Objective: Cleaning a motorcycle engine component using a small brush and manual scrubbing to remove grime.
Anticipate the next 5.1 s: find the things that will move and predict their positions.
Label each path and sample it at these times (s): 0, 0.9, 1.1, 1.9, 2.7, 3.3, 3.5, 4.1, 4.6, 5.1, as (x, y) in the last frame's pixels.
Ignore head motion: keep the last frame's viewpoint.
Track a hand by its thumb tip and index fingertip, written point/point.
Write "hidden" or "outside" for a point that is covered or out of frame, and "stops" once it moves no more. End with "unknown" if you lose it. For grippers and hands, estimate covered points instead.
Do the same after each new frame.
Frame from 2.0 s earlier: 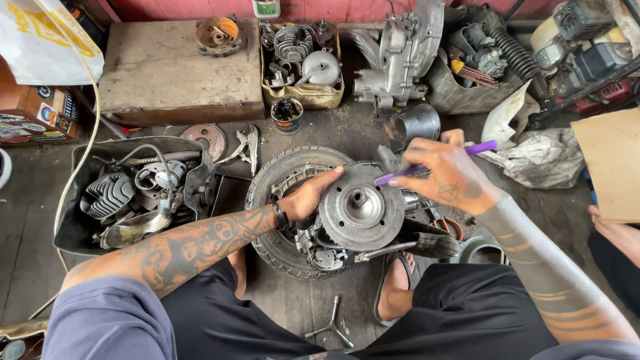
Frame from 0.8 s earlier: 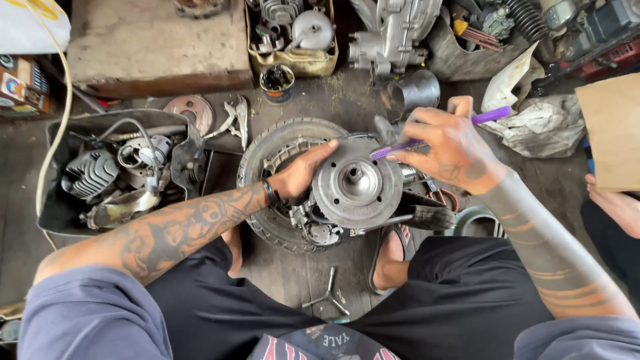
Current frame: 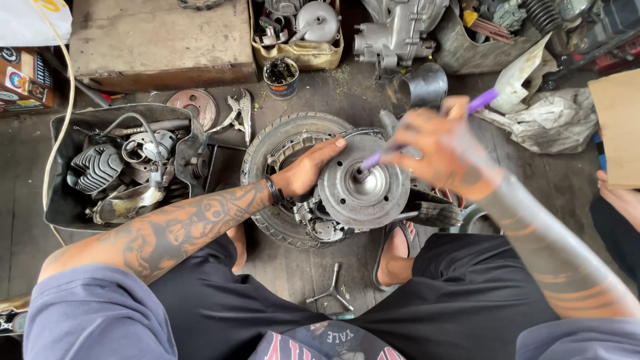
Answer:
purple-handled brush: (428, 130) (447, 142) (434, 162) (429, 162) (437, 132) (424, 132) (415, 136) (399, 157) (402, 151) (418, 128)
left hand: (356, 142)/(371, 147) (342, 145)/(345, 142) (343, 145)/(344, 137) (352, 144)/(352, 140) (353, 143)/(361, 145) (371, 144)/(372, 140) (363, 144)/(367, 141) (356, 146)/(360, 144) (360, 144)/(364, 140) (367, 147)/(369, 144)
right hand: (381, 158)/(395, 150) (401, 181)/(414, 172) (401, 201)/(412, 189) (396, 189)/(403, 182) (383, 164)/(393, 155) (370, 160)/(380, 150) (365, 161)/(377, 153) (351, 182)/(368, 169) (352, 175)/(366, 166) (372, 153)/(383, 151)

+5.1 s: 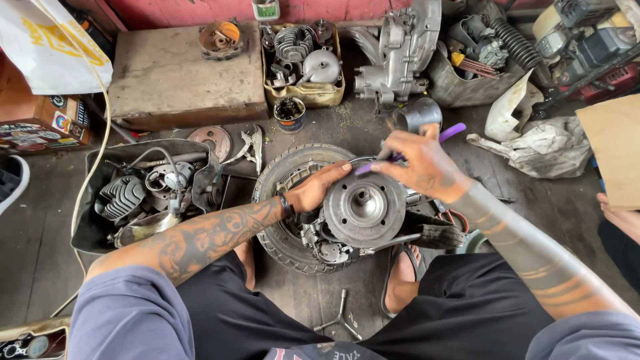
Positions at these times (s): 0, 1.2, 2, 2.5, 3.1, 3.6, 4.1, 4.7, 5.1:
purple-handled brush: (410, 149) (407, 149) (378, 183) (415, 153) (395, 169) (411, 156) (427, 162) (413, 150) (410, 149)
right hand: (370, 173)/(380, 171) (360, 183)/(373, 172) (340, 210)/(353, 199) (366, 183)/(381, 174) (360, 190)/(370, 180) (377, 175)/(385, 170) (366, 174)/(371, 168) (376, 159)/(383, 163) (369, 163)/(376, 160)

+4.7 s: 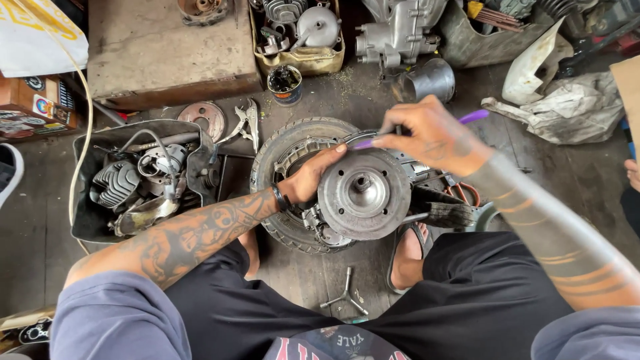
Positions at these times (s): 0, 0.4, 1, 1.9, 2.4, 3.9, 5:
purple-handled brush: (420, 130) (417, 129) (420, 135) (410, 137) (402, 153) stops
left hand: (360, 146)/(376, 150) (358, 142)/(374, 151) (350, 140)/(365, 151) (355, 140)/(364, 147) (341, 123)/(367, 146) (195, 71)/(279, 147) (255, 119)/(276, 145)
right hand: (377, 142)/(385, 146) (370, 147)/(378, 143) (368, 157)/(379, 153) (355, 160)/(366, 156) (358, 163)/(369, 158) (364, 164)/(372, 155) (366, 161)/(375, 154)

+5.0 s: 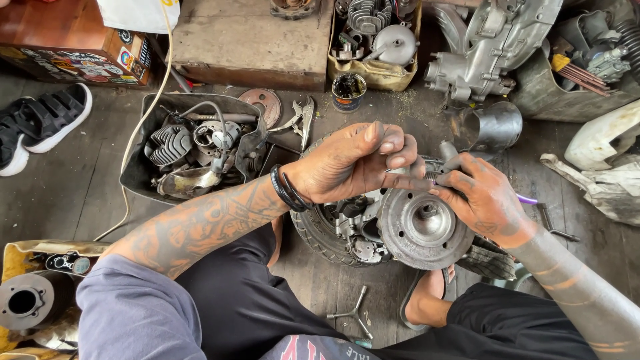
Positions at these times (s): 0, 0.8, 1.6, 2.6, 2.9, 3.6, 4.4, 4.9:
left hand: (376, 129)/(380, 157) (386, 132)/(387, 161) (360, 118)/(367, 168) (394, 122)/(379, 162) (380, 101)/(410, 140) (389, 117)/(382, 148) (374, 121)/(378, 150) (377, 121)/(380, 153)

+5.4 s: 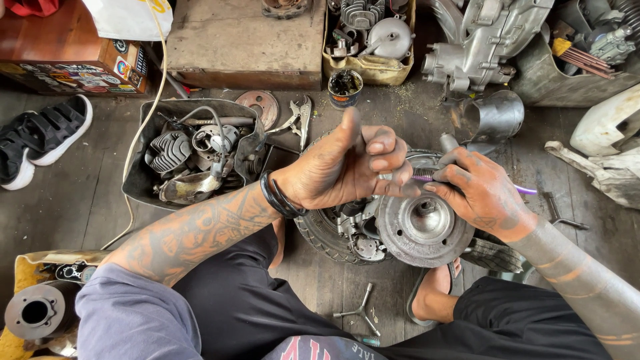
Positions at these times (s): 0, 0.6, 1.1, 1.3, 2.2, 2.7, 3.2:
purple-handled brush: (473, 183) (473, 184) (472, 184) (472, 185) (468, 185) (465, 184) (473, 197)
left hand: (346, 115)/(366, 157) (313, 141)/(350, 242) (323, 140)/(360, 249) (374, 124)/(391, 190) (392, 210)/(399, 296) (387, 218)/(411, 252) (387, 205)/(422, 254)
right hand: (428, 185)/(445, 182) (431, 187)/(444, 180) (430, 187)/(441, 179) (429, 186)/(438, 182) (422, 189)/(432, 184) (420, 188)/(432, 180) (416, 196)/(427, 186)

